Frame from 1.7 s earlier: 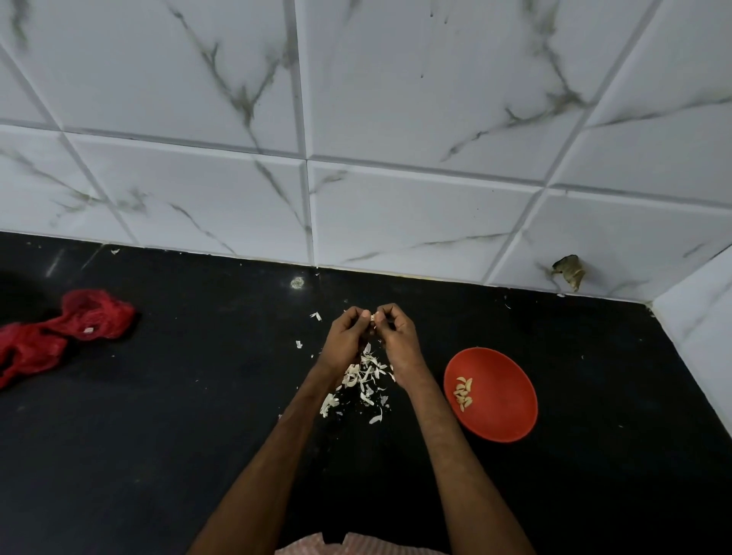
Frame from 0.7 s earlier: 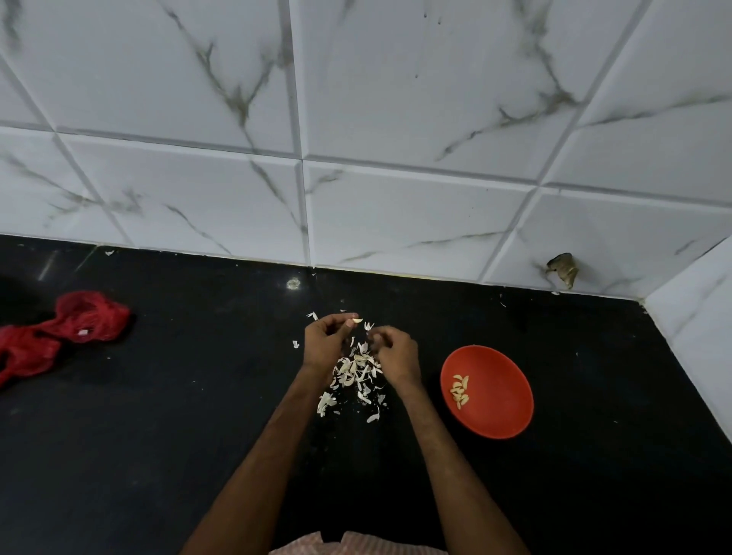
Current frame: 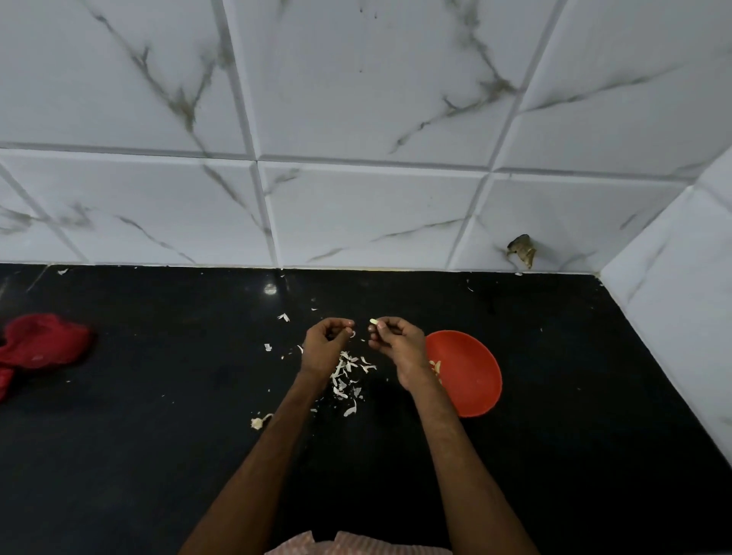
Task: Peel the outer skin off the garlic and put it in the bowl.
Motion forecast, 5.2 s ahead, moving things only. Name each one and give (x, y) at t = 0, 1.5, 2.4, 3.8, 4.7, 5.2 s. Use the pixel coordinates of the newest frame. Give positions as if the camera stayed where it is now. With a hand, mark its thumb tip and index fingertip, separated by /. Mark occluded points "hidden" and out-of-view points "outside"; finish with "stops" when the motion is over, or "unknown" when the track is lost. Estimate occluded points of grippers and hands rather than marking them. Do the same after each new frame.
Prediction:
garlic clove: hidden hidden (338, 357) (337, 344) (328, 333) (336, 332)
left hand: (348, 333)/(352, 326) (308, 379)/(313, 354) (333, 363)/(333, 365) (335, 348)/(337, 362) (331, 335)/(325, 355) (328, 337)/(324, 353)
right hand: (378, 329)/(375, 325) (349, 386)/(338, 377) (341, 365)/(338, 352) (341, 338)/(337, 344) (329, 336)/(324, 333) (344, 329)/(335, 334)

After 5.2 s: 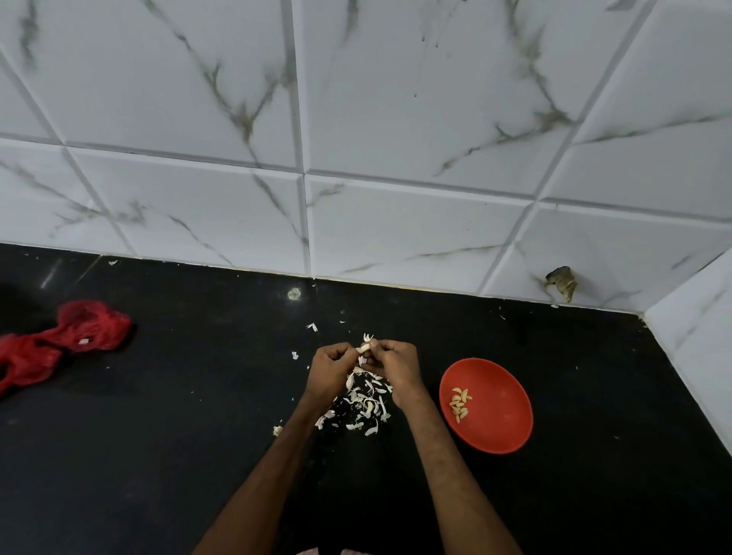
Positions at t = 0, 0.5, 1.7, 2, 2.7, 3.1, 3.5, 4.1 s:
garlic clove: (364, 348) (366, 345) (362, 338) (364, 340) (364, 338) (365, 337) stops
left hand: (356, 352)/(351, 368) (356, 333)/(356, 348) (359, 342)/(367, 355) (362, 341)/(359, 358) (353, 342)/(360, 355) (362, 339)/(364, 356) (365, 343)/(365, 358) (367, 336)/(369, 340)
right hand: (372, 345)/(363, 349) (371, 339)/(368, 343) (363, 343)/(362, 337) (371, 340)/(363, 336) (372, 338)/(361, 336) (367, 340)/(362, 341) (374, 339)/(367, 335) (373, 341)/(371, 331)

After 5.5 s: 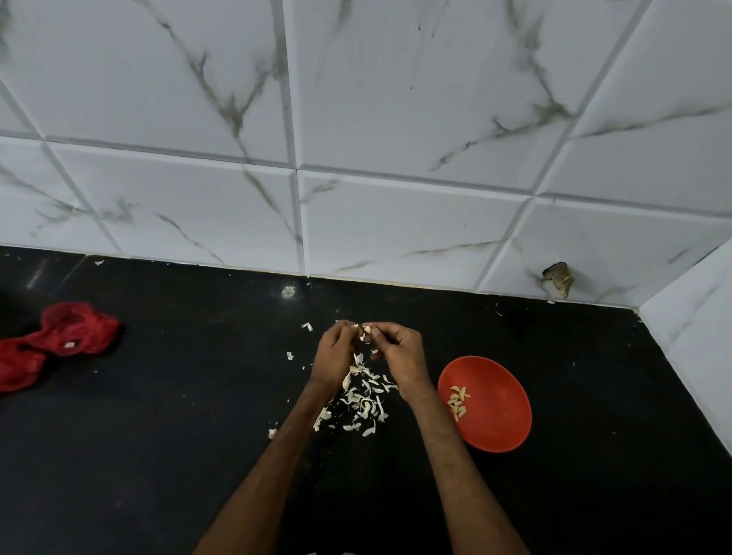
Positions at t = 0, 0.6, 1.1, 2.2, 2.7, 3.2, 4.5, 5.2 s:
garlic clove: (367, 330) (371, 336) (370, 336) (370, 337) (466, 380) hidden hidden hidden
left hand: (355, 328)/(362, 338) (369, 339)/(370, 336) (369, 340)/(372, 344) (364, 338)/(365, 344) (406, 359)/(411, 372) (377, 370)/(387, 366) (363, 348)/(368, 367) (351, 344)/(359, 360)
right hand: (374, 334)/(366, 327) (378, 332)/(378, 335) (376, 354)/(376, 338) (375, 343)/(372, 332) (463, 384)/(466, 376) (450, 353)/(442, 349) (373, 349)/(375, 355) (373, 346)/(375, 352)

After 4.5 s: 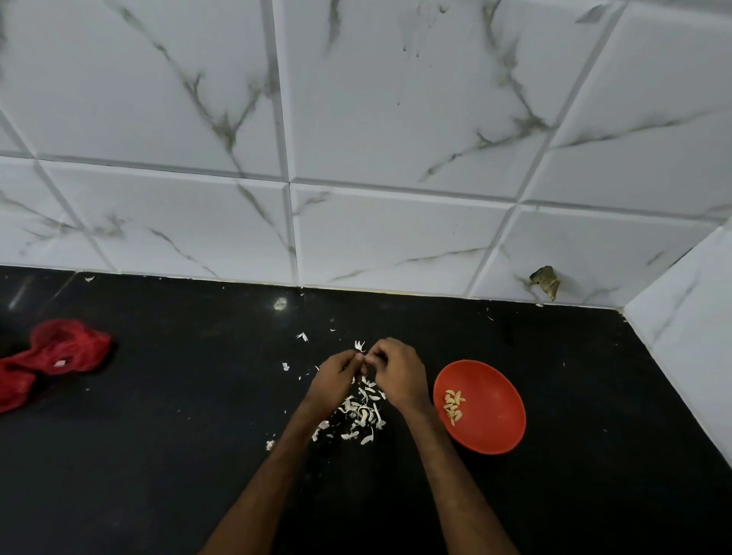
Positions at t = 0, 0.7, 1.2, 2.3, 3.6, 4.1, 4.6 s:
garlic clove: (363, 358) (353, 351) (354, 345) (348, 337) hidden hidden hidden
left hand: (359, 356)/(365, 374) (347, 352)/(356, 367) (356, 350)/(350, 367) (346, 342)/(341, 354) (386, 388)/(392, 386) (348, 423)/(352, 406) (336, 399)/(340, 388)
right hand: (369, 356)/(372, 362) (369, 354)/(371, 359) (358, 351)/(353, 347) (351, 341)/(349, 336) (440, 361)/(436, 360) (373, 434)/(368, 426) (389, 410)/(386, 398)

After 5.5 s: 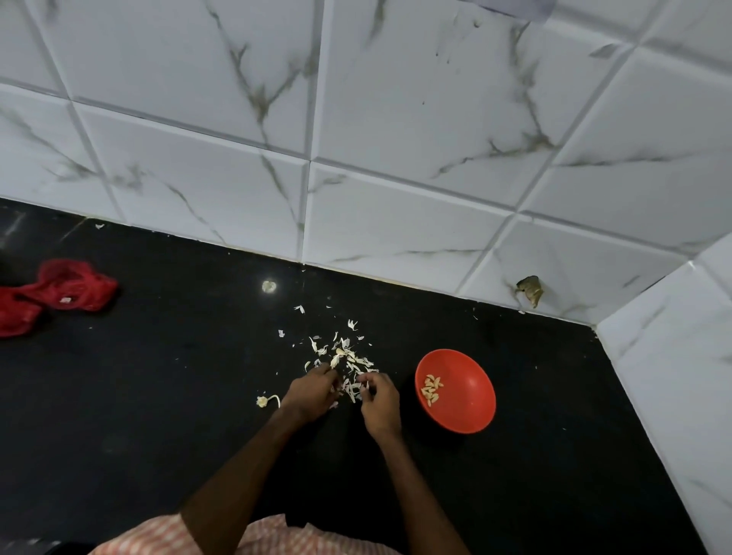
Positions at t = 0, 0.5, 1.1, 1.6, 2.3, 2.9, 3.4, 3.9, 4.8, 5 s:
garlic clove: hidden (347, 358) (350, 352) (348, 344) (347, 348) (353, 339) (355, 341) (346, 327) (352, 333) (355, 333)
left hand: (338, 389)/(338, 382) (344, 362)/(338, 362) (336, 359)/(350, 360) (343, 349)/(343, 350) (340, 355)/(344, 355) (345, 340)/(347, 345) (354, 346)/(353, 346) (343, 332)/(347, 334) (348, 337)/(350, 335) (350, 335)/(351, 337)
right hand: (363, 391)/(357, 380) (355, 354)/(350, 368) (358, 354)/(351, 357) (352, 346)/(346, 351) (351, 352)/(350, 355) (359, 342)/(352, 347) (361, 342)/(356, 344) stops

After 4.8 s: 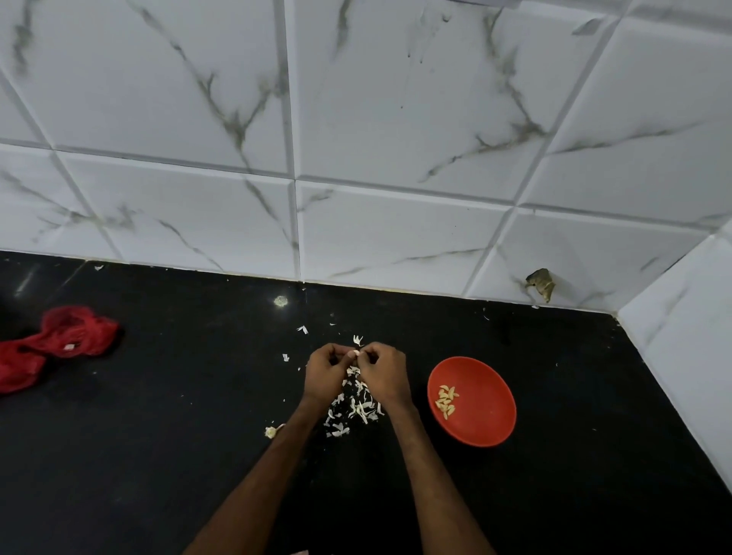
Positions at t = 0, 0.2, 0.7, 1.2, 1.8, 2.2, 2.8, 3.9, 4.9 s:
garlic clove: (356, 352) (358, 352) (361, 351) (363, 347) (356, 343) (356, 348) (360, 347) (358, 334) (350, 342)
left hand: (352, 356)/(354, 355) (354, 355)/(355, 356) (356, 355)/(359, 357) (358, 349)/(358, 351) (350, 344)/(357, 349) (351, 350)/(352, 357) (354, 341)/(355, 358) (350, 337)/(352, 353) (340, 335)/(345, 354)
right hand: (363, 355)/(358, 360) (361, 356)/(358, 359) (363, 354)/(358, 356) (368, 352)/(363, 355) (369, 365)/(367, 373) (374, 343)/(368, 347) (365, 339)/(363, 344) (355, 342)/(358, 333) (351, 352)/(349, 341)

